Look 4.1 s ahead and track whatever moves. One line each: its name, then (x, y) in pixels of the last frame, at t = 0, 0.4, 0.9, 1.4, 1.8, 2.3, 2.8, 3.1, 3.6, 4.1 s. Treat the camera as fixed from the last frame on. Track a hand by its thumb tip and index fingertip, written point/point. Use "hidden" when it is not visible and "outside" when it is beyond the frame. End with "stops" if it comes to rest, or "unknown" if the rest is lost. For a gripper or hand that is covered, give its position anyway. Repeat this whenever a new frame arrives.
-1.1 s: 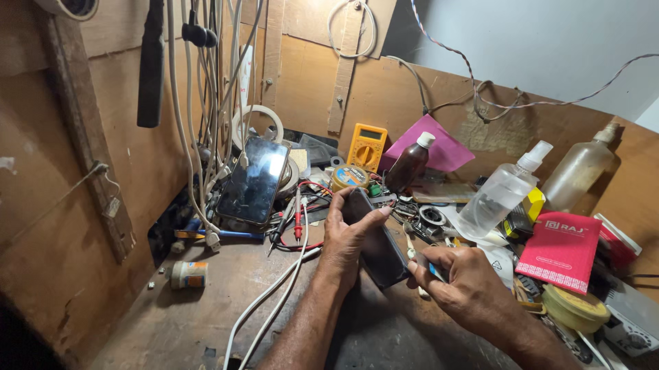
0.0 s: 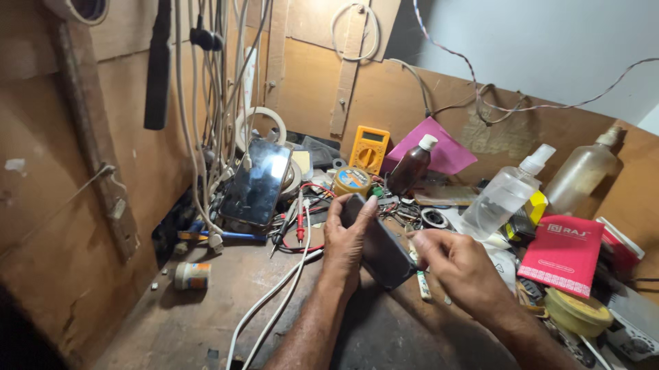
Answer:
right hand: (416, 239)/(411, 242) (400, 240)/(399, 227) (399, 242)/(397, 229) (400, 244)/(397, 232) (399, 244)/(396, 228) (401, 245)/(396, 231) (391, 233)/(389, 217) (388, 232)/(387, 217) (389, 231)/(385, 217) (401, 247)/(400, 230)

